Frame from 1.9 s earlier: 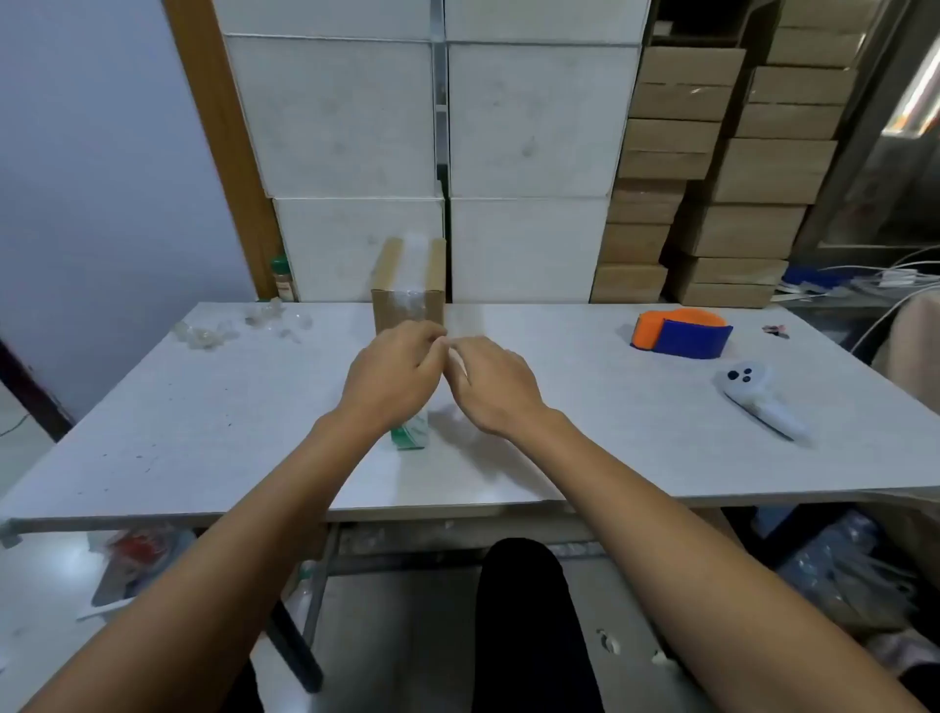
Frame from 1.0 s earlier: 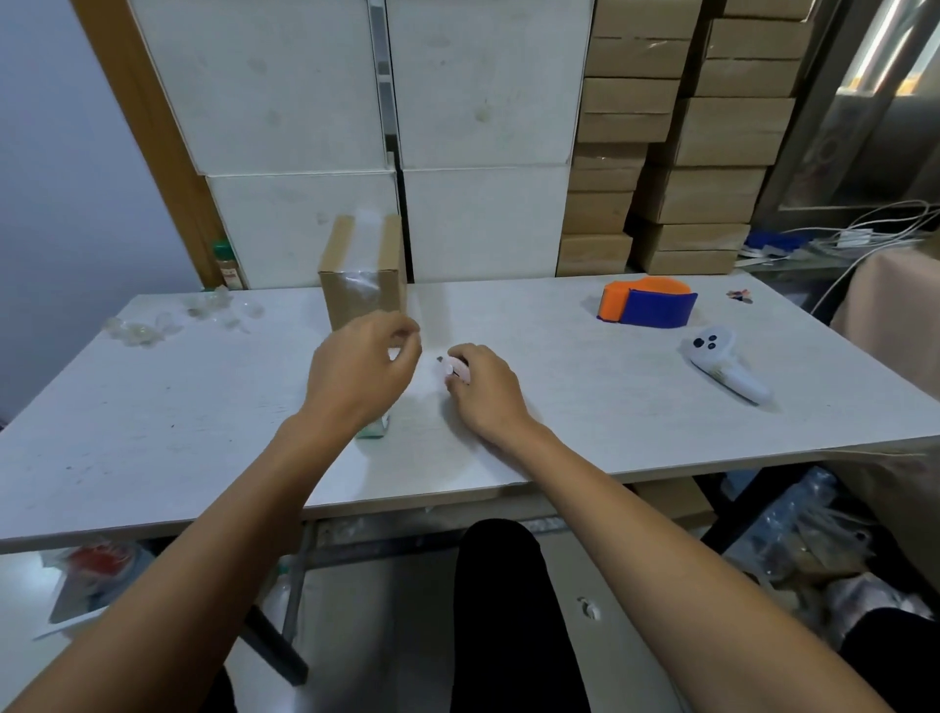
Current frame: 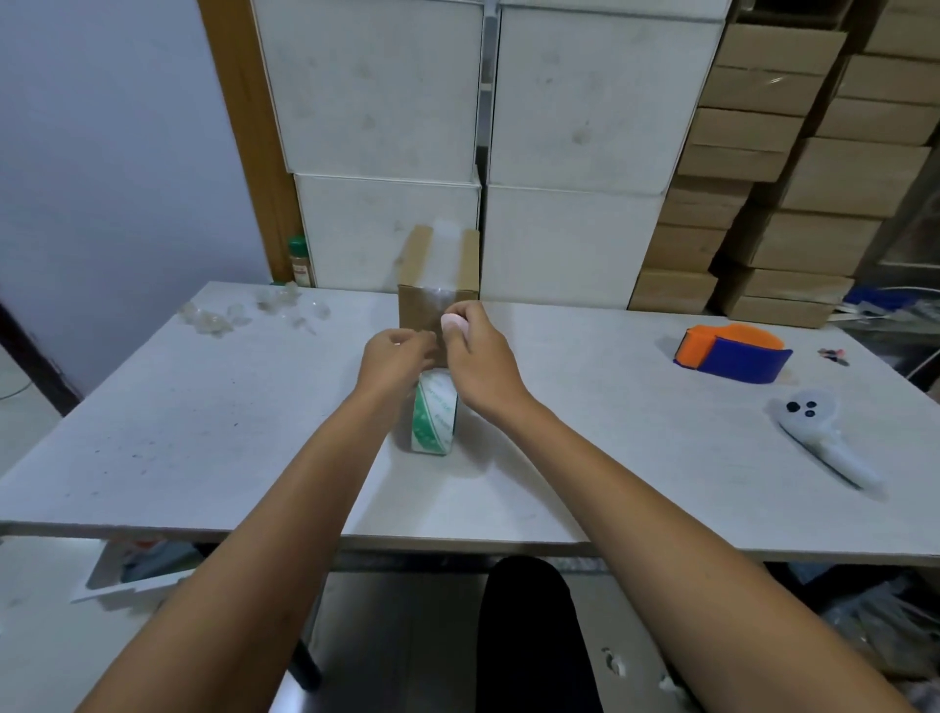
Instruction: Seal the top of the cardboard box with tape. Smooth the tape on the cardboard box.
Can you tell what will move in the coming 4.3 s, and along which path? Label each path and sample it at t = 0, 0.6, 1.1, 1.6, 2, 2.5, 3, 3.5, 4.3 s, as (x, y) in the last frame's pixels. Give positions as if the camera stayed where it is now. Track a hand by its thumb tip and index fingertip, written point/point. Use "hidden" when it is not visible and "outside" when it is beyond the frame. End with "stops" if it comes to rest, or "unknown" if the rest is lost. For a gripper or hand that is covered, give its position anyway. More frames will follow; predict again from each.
clear tape roll with green print: (433, 413) (439, 416) (434, 423) (440, 420) (442, 419) (446, 418) (447, 418) (444, 416) (378, 440)
small pink oval cutter: (454, 325) (456, 326) (460, 337) (443, 298) (438, 304) (442, 308) hidden hidden (483, 385)
left hand: (434, 341)/(433, 339) (436, 330)/(446, 329) (434, 329)/(446, 327) (430, 318)/(445, 327) (428, 317)/(441, 323) (430, 317)/(442, 322) (428, 318)/(438, 322) (420, 315)/(430, 319) (353, 388)/(328, 344)
right hand: (455, 318)/(447, 326) (455, 315)/(449, 318) (459, 329)/(452, 330) (441, 295)/(438, 300) (434, 298)/(431, 303) (445, 305)/(440, 304) (466, 320)/(463, 315) (481, 331)/(484, 328) (489, 384)/(482, 375)

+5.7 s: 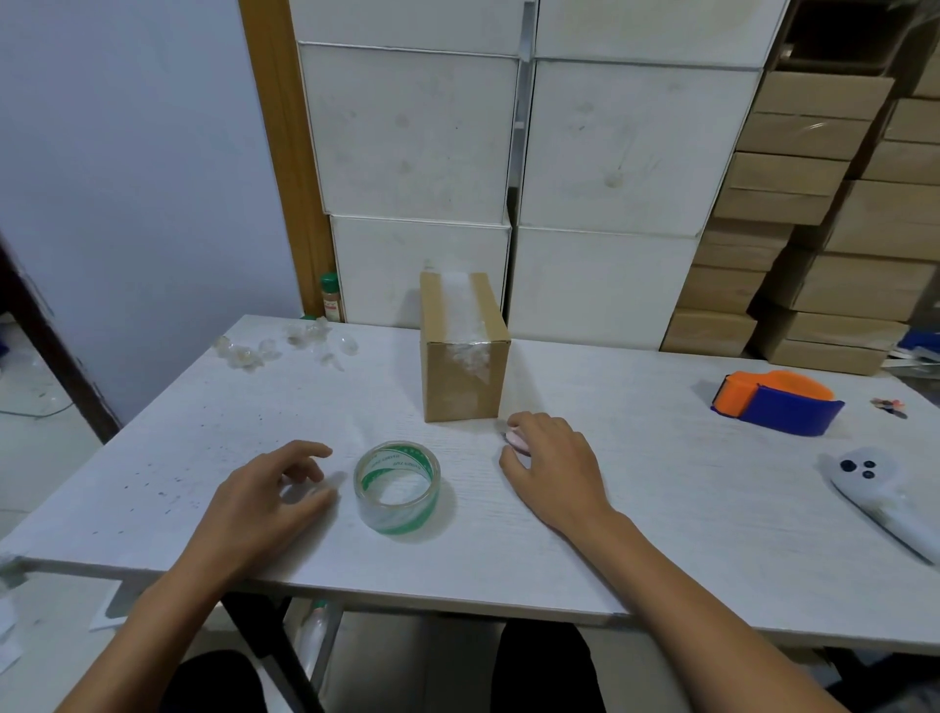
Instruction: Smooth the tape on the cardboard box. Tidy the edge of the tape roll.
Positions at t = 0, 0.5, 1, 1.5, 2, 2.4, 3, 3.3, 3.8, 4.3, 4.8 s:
clear tape roll with green print: (397, 488) (397, 488) (397, 488) (397, 488) (397, 488) (397, 488) (397, 488) (397, 488) (392, 490) (431, 458) (458, 460)
left hand: (334, 494)/(336, 460) (337, 426)/(349, 396) (460, 357)/(460, 327) (457, 348)/(462, 327) (459, 347)/(465, 329) (457, 349)/(464, 326) (389, 364)/(409, 327) (355, 432)/(395, 436) (364, 430)/(377, 429) (403, 385)/(416, 370) (471, 377)/(483, 350)
right hand: (513, 446)/(511, 435) (513, 412)/(526, 373) (477, 353)/(474, 319) (475, 355)/(478, 324) (494, 350)/(483, 328) (490, 347)/(481, 325) (492, 337)/(490, 308) (462, 356)/(448, 335) (338, 465)/(386, 411) (420, 450)/(421, 399) (476, 405)/(471, 421)

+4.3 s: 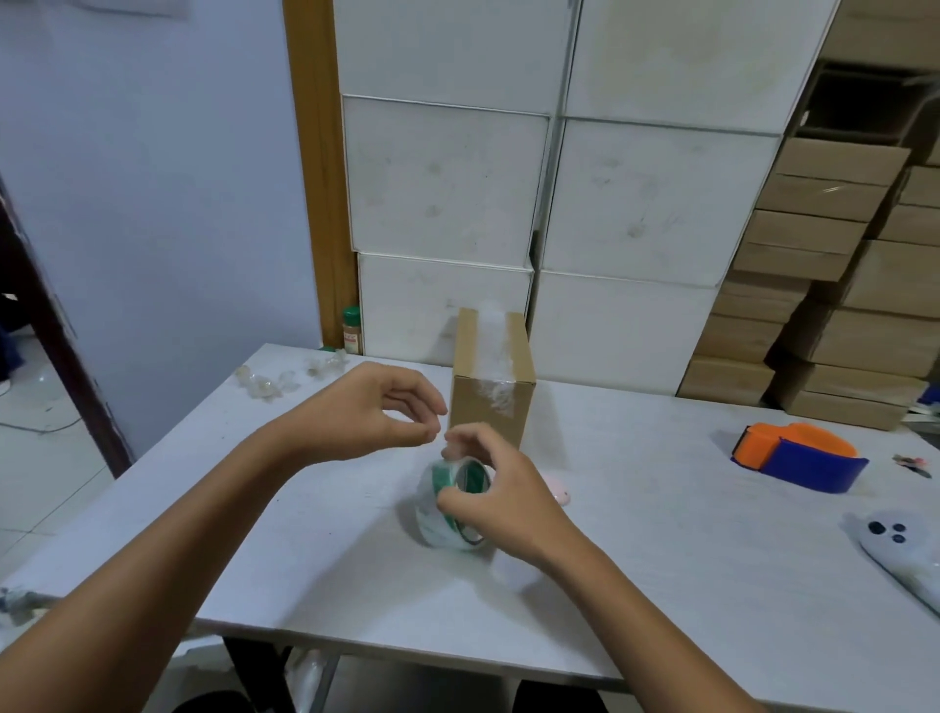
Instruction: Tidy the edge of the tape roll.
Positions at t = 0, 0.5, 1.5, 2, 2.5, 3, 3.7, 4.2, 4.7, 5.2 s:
clear tape roll with green print: (454, 504) (481, 507) (492, 504) (495, 503) (484, 503) (494, 506) (480, 501) (484, 502) (482, 494) (490, 511)
left hand: (430, 429)/(443, 414) (499, 424)/(513, 398) (488, 433)/(505, 412) (496, 447)/(504, 439) (488, 443)/(489, 450) (493, 448)/(492, 453) (481, 436)/(487, 449) (491, 445)/(496, 421) (470, 453)/(486, 448) (445, 478)/(469, 483)
right hand: (445, 498)/(447, 443) (502, 451)/(496, 468) (503, 447)/(493, 446) (507, 450)/(499, 445) (506, 448)/(534, 434) (505, 442)/(499, 449) (506, 439)/(494, 442) (506, 432)/(508, 416) (515, 444)/(498, 464) (512, 465)/(495, 469)

